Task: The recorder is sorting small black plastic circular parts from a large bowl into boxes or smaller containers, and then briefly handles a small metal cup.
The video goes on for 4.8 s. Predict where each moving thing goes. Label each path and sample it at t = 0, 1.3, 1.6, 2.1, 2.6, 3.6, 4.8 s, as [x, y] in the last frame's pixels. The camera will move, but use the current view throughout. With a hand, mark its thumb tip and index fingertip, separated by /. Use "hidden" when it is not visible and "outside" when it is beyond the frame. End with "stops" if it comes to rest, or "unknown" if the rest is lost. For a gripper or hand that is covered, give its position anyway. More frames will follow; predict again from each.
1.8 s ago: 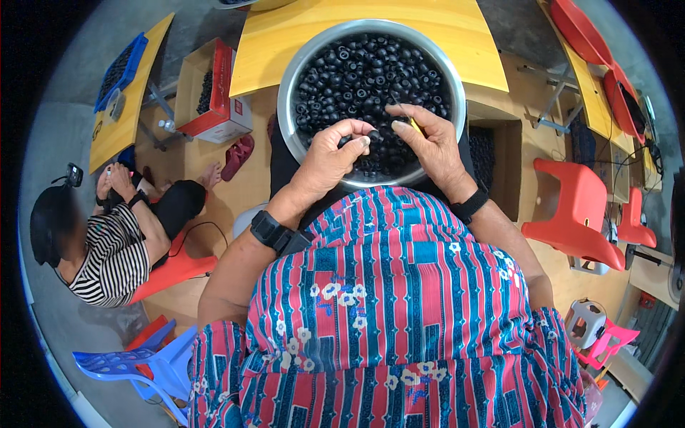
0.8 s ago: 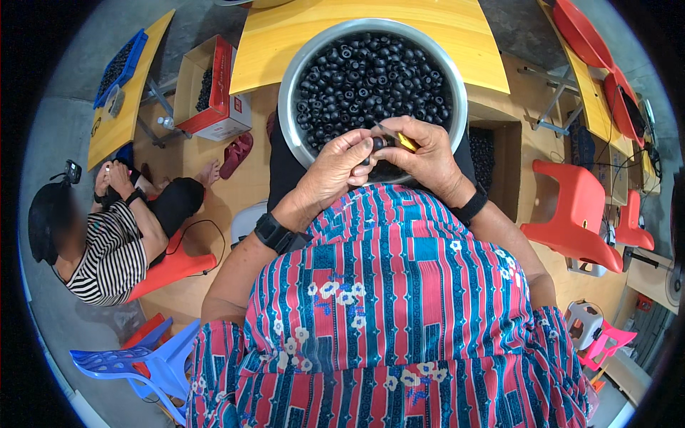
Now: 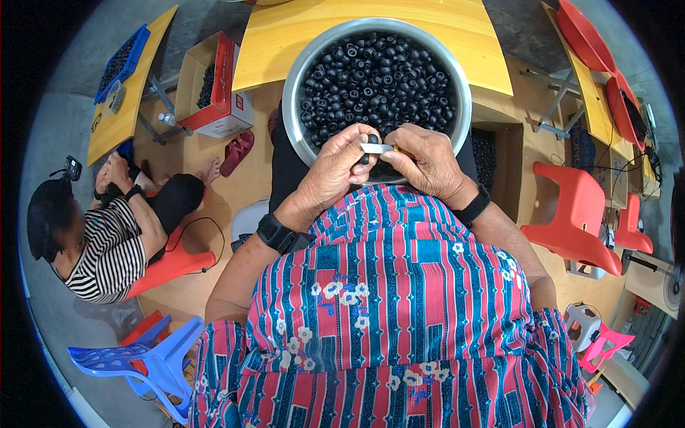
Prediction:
small knife with yellow handle: [383, 149] [406, 135] [404, 137] [386, 140] stops
handful of small black plastic round parts: [369, 146] [382, 140] [379, 146] [367, 146] stops
right hand: [384, 157]/[393, 148] [386, 147]/[385, 123] [384, 149]/[383, 132] [391, 148]/[395, 142] stops

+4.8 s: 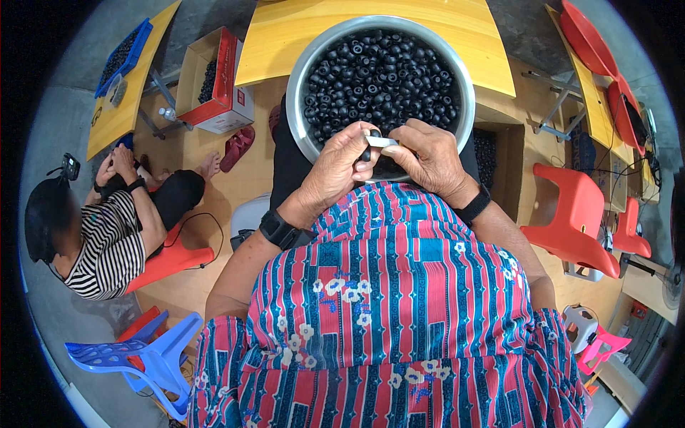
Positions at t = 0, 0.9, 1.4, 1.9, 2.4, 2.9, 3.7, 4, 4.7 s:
small knife with yellow handle: [386, 142] [412, 136] [410, 137] [403, 135] [402, 112] [500, 56] [422, 49] [440, 57] [440, 57]
handful of small black plastic round parts: [370, 143] [382, 141] [383, 146] [411, 126] hidden hidden hidden hidden hidden
left hand: [362, 127]/[379, 136] [372, 136]/[381, 138] [377, 139]/[390, 141] [417, 102]/[421, 120] [536, 163]/[535, 150] [518, 175]/[574, 121] outside outside [287, 100]/[296, 89]
right hand: [386, 152]/[395, 142] [389, 147]/[388, 130] [387, 150]/[385, 138] [380, 135]/[383, 125] [399, 141]/[385, 115] [499, 67]/[499, 58] [432, 54]/[427, 50] [453, 20]/[454, 10] outside

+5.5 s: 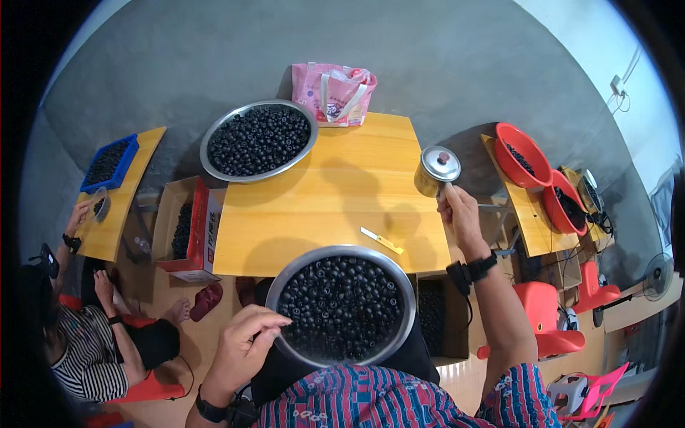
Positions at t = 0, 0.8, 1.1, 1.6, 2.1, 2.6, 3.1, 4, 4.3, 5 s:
steel cup with handle: [433, 178] [350, 399] [345, 396] hidden hidden hidden hidden hidden hidden outside
steel cup lid with dark red knob: [441, 163] [344, 402] [291, 397] [181, 358] [184, 359] [191, 354] [188, 359] [182, 357] [181, 358] [160, 389]
left hand: [274, 329]/[284, 324] [331, 373]/[331, 359] [260, 366]/[252, 344] [185, 355]/[188, 340] [185, 355]/[192, 344] [188, 349]/[199, 338] [187, 352]/[197, 339] [184, 352]/[192, 345] [182, 351]/[189, 341] [153, 401]/[163, 349]
right hand: [449, 184]/[442, 202] [374, 379]/[386, 382] [385, 380]/[396, 384] outside unknown

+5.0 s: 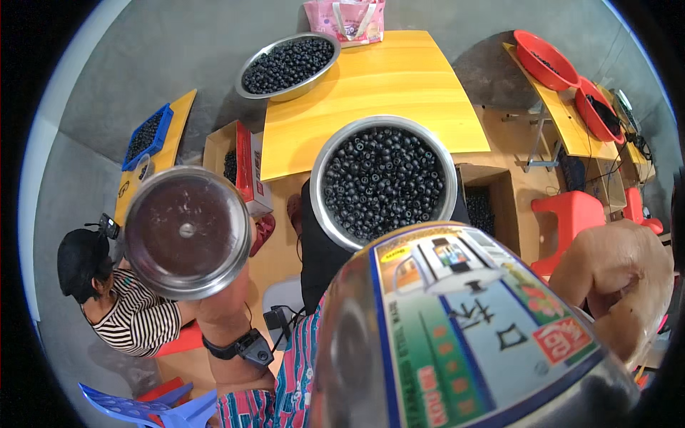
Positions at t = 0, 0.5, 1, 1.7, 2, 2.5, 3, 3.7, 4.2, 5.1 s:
steel cup with handle: [460, 332] [422, 220] [419, 175] [401, 101] [379, 65] [368, 61] [371, 58] [383, 74] [390, 82] [393, 89]
steel cup lid with dark red knob: [187, 231] [275, 223] [387, 178] [385, 107] [405, 78] [381, 85] [368, 81] [370, 89] [367, 84] [392, 76]
left hand: [179, 249]/[200, 202] [280, 219]/[268, 185] [380, 191]/[358, 166] [381, 149]/[363, 119] [388, 92]/[376, 74] [379, 95]/[350, 65] [369, 89]/[362, 72] [367, 93]/[373, 89] [360, 86]/[364, 84] [388, 77]/[391, 70]
right hand: [548, 275]/[536, 263] [503, 259]/[512, 254] [440, 203]/[462, 207] [421, 124]/[436, 148] [404, 99]/[400, 109] [388, 82]/[381, 87] [388, 73]/[389, 89] [397, 86]/[400, 100] [408, 91]/[405, 98] [440, 136]/[434, 135]

